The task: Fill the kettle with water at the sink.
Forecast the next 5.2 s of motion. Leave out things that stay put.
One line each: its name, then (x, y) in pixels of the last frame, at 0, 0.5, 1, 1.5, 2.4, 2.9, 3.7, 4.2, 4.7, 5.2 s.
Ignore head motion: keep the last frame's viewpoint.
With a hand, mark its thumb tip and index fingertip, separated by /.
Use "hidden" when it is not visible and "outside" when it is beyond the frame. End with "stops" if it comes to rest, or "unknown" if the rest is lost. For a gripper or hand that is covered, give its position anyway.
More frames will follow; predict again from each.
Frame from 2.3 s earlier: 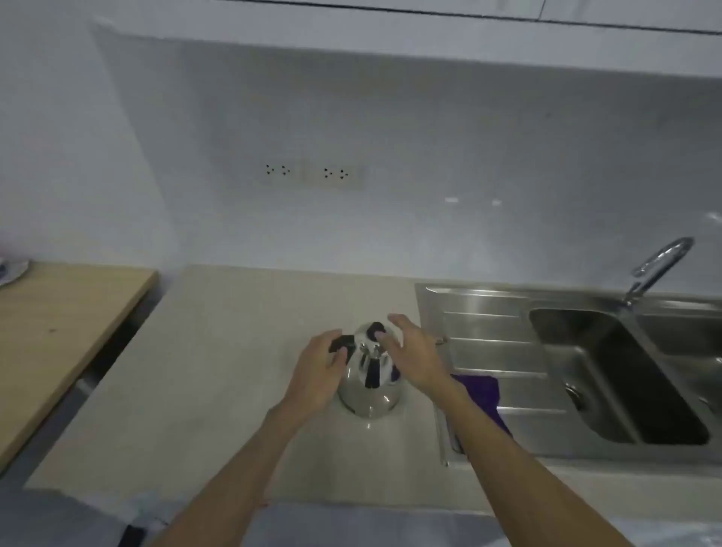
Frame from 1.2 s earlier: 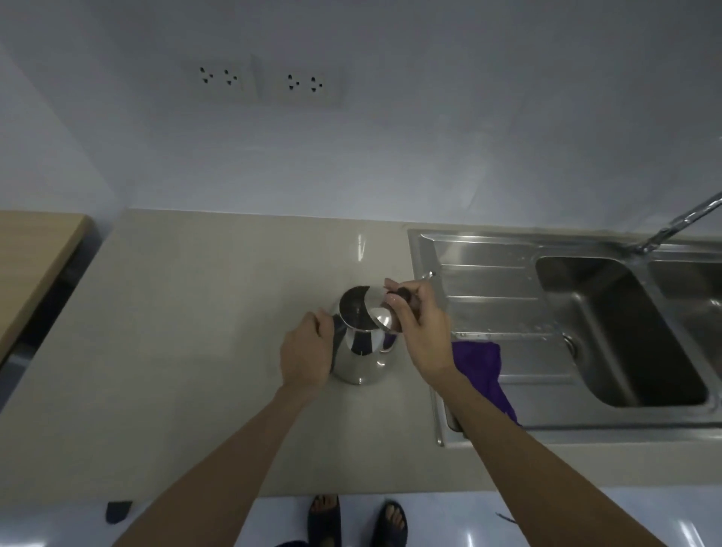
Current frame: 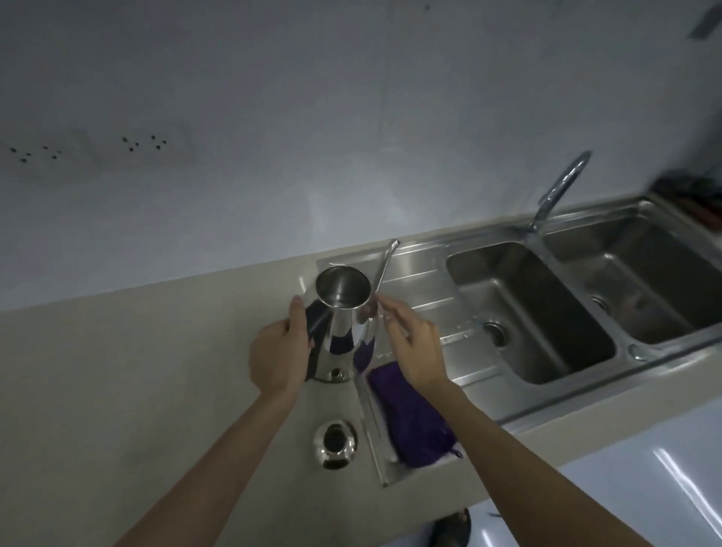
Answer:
steel gooseneck kettle: (342, 333) (530, 273) (562, 244) (549, 237) (543, 247) (542, 242) (542, 243) (548, 237) stops
chrome faucet lever: hidden (587, 203) (566, 209) (542, 205) (549, 201) (552, 201) (551, 202) (548, 204) stops
left hand: (294, 296)/(311, 342) (497, 243)/(513, 276) (533, 215)/(551, 237) (520, 212)/(540, 234) (511, 209)/(525, 226) (509, 211)/(526, 228) (509, 228)/(528, 245) (517, 217)/(534, 240) stops
right hand: (389, 316)/(377, 297) (555, 247)/(537, 250) (564, 224)/(551, 204) (536, 223)/(517, 198) (559, 227)/(539, 220) stops

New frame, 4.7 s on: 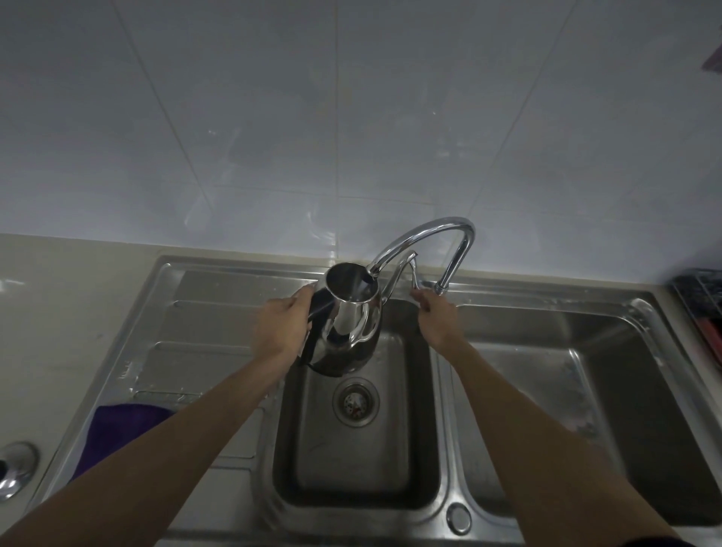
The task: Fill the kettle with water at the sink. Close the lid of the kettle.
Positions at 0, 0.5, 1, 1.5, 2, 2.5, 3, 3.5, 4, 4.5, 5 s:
steel gooseneck kettle: (344, 323) (345, 322) (345, 322) (340, 319) (330, 318) (332, 321) (336, 330) (258, 383) outside outside outside
chrome faucet lever: (415, 274) (415, 274) (415, 275) (415, 273) (414, 265) (423, 269) (428, 288) (425, 286) (425, 286) hidden hidden
left hand: (309, 283)/(314, 321) (311, 282)/(316, 320) (310, 281)/(316, 318) (306, 278)/(309, 317) (297, 277)/(299, 314) (298, 280)/(301, 316) (304, 281)/(308, 316) (216, 343)/(222, 389) outside outside outside
right hand: (428, 311)/(414, 293) (425, 307)/(412, 291) (424, 305)/(411, 290) (421, 299)/(409, 287) (406, 284)/(413, 265) (406, 285)/(417, 258) (421, 299)/(419, 277) (323, 319)/(304, 319) (75, 333)/(49, 339) outside outside

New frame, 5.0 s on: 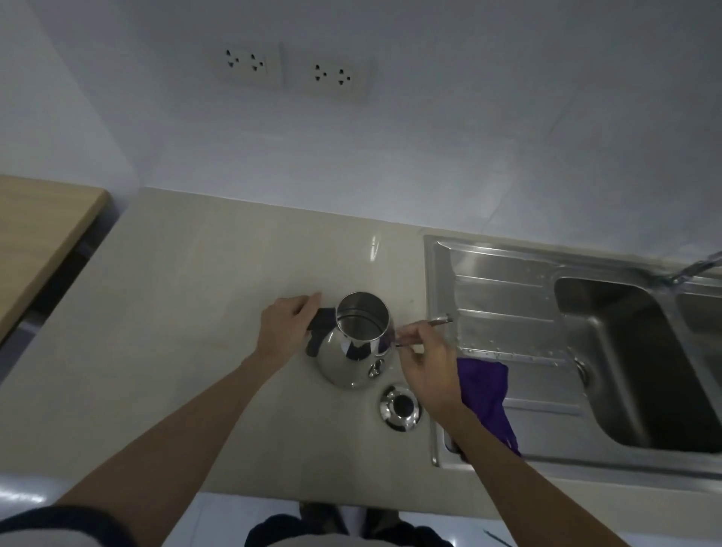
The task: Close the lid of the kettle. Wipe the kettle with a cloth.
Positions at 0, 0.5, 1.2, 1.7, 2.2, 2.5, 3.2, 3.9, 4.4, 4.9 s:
steel kettle lid with black knob: (400, 407) (401, 407) (363, 313) stops
purple cloth: (486, 400) (486, 400) (486, 400) (486, 400) (486, 400) (479, 401) (485, 373) (382, 342) (388, 336) (388, 290)
left hand: (315, 293)/(305, 327) (307, 313)/(307, 310) (328, 295)/(309, 328) (345, 306)/(315, 320) (341, 309)/(308, 318) (405, 407)/(421, 392) (431, 406)/(438, 378) (315, 327)/(323, 310) (317, 327)/(327, 310) (314, 333)/(321, 308)
right hand: (404, 346)/(397, 338) (407, 409)/(401, 393) (366, 311)/(369, 305) (359, 331)/(368, 304) (356, 332)/(363, 297) (471, 377)/(463, 367) (496, 379)/(503, 350) (387, 347)/(383, 308) (375, 383)/(377, 331) (351, 310)/(329, 302)

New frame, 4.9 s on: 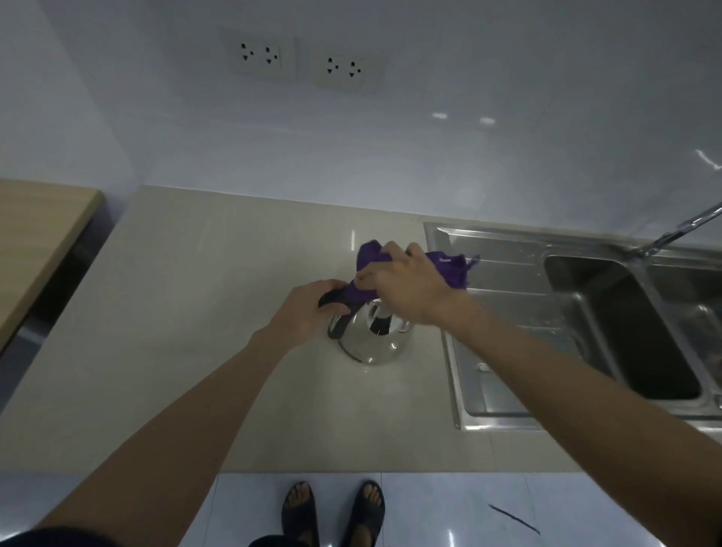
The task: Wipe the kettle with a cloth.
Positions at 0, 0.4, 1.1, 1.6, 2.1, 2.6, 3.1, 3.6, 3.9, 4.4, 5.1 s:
steel gooseneck kettle: (373, 328) (375, 326) (372, 319) (371, 320) (379, 317) (379, 316) (373, 329) (371, 332) (373, 334) (369, 331) (356, 334)
steel kettle lid with black knob: (386, 287) (386, 287) (386, 287) (386, 287) (388, 287) (388, 288) (381, 302) (381, 306) (381, 305) (376, 303) (365, 304)
purple cloth: (404, 268) (414, 289) (409, 308) (414, 332) (396, 357) (396, 377) (428, 358) (417, 353) (420, 342) (420, 319) (416, 328)
left hand: (344, 308)/(347, 286) (347, 308)/(350, 285) (355, 307)/(359, 286) (358, 283)/(352, 292) (397, 267)/(393, 279) (396, 269)/(396, 268) (389, 281)/(385, 286) (388, 284)/(386, 292) (389, 285)/(385, 290) (392, 286)/(386, 281) (382, 311)/(379, 288)
right hand: (383, 282)/(358, 277) (407, 265)/(385, 265) (399, 327)/(403, 287) (409, 349)/(407, 312) (384, 387)/(379, 355) (395, 413)/(377, 378) (433, 344)/(431, 313) (407, 355)/(424, 317) (408, 333)/(419, 315) (407, 320)/(406, 292) (402, 326)/(405, 297)

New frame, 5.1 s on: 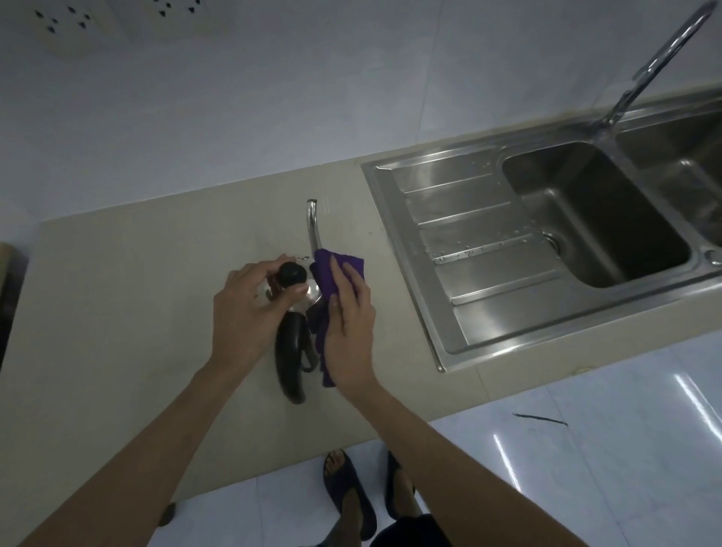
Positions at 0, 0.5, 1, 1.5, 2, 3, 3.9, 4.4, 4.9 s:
steel gooseneck kettle: (301, 315) (307, 320) (312, 321) (312, 319) (309, 319) (312, 330) (307, 330) (307, 326) (310, 324)
steel kettle lid with black knob: (293, 282) (298, 288) (299, 291) (300, 288) (298, 289) stops
purple cloth: (333, 299) (331, 286) (335, 292) (357, 326) (346, 338) (355, 255) (378, 273) (341, 324) (353, 349)
left hand: (307, 286)/(296, 262) (301, 298)/(303, 263) (305, 294)/(282, 265) (302, 294)/(283, 271) (302, 295)/(285, 273) (295, 303)/(289, 271) (293, 303)/(286, 273) (309, 306)/(292, 274) (309, 303)/(292, 278)
right hand: (336, 295)/(332, 262) (339, 295)/(332, 256) (352, 294)/(336, 260) (364, 301)/(351, 290) (359, 313)/(343, 292) (352, 284)/(334, 256) (374, 308)/(344, 282) (353, 295)/(347, 269) (364, 320)/(354, 315)

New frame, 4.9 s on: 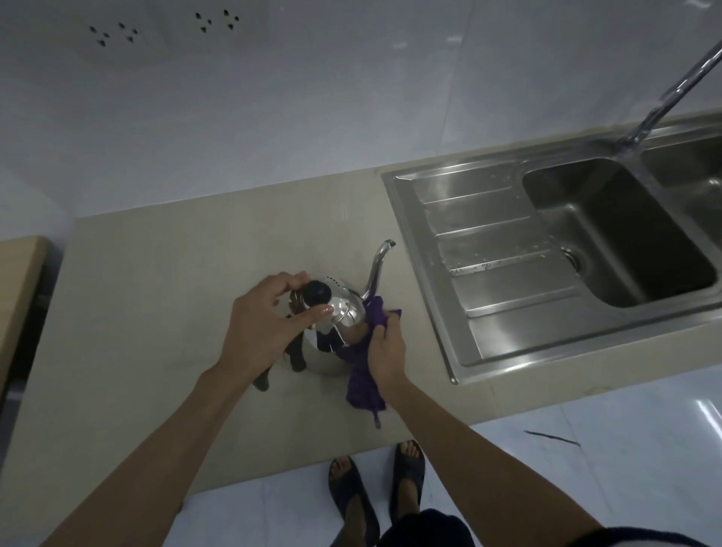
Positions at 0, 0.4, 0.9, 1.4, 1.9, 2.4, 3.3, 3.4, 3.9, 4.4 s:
steel gooseneck kettle: (329, 329) (325, 329) (337, 337) (357, 335) (357, 335) (359, 337) (356, 339) (352, 340) (364, 337) (364, 341)
steel kettle lid with black knob: (319, 300) (320, 300) (326, 302) (351, 305) (351, 306) (350, 305) (351, 307) (348, 306) (352, 305) (356, 314)
purple cloth: (368, 355) (333, 376) (460, 301) (402, 342) (393, 339) (398, 363) (401, 330) (381, 326) (408, 361) (394, 342)
left hand: (329, 309)/(314, 284) (329, 307)/(310, 275) (339, 319)/(332, 274) (345, 308)/(335, 283) (343, 304)/(334, 281) (346, 306)/(336, 284) (344, 306)/(333, 278) (338, 304)/(332, 276) (374, 313)/(340, 293) (365, 329)/(354, 283)
right hand: (380, 327)/(370, 322) (362, 350)/(362, 330) (466, 265)/(460, 240) (404, 310)/(389, 287) (393, 331)/(389, 294) (392, 394)/(386, 366) (404, 322)/(399, 279) (381, 330)/(381, 282) (415, 345)/(413, 313) (405, 313)/(392, 295)

